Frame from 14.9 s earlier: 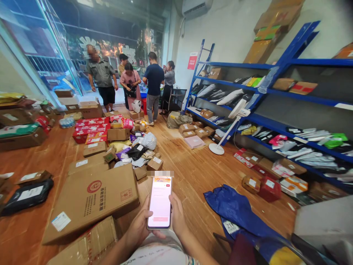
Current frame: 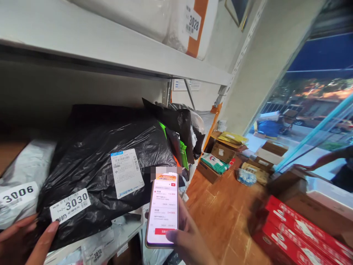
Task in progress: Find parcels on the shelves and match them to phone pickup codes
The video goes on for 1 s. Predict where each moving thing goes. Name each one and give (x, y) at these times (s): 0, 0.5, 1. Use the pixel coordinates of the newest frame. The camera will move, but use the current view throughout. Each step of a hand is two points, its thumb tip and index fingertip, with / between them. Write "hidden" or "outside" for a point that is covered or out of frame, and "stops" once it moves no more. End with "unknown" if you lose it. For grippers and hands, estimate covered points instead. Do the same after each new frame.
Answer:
smartphone: (163, 208) (165, 218) (161, 226)
right hand: (167, 238)/(170, 188) (177, 211)/(172, 195) (182, 214)/(164, 205)

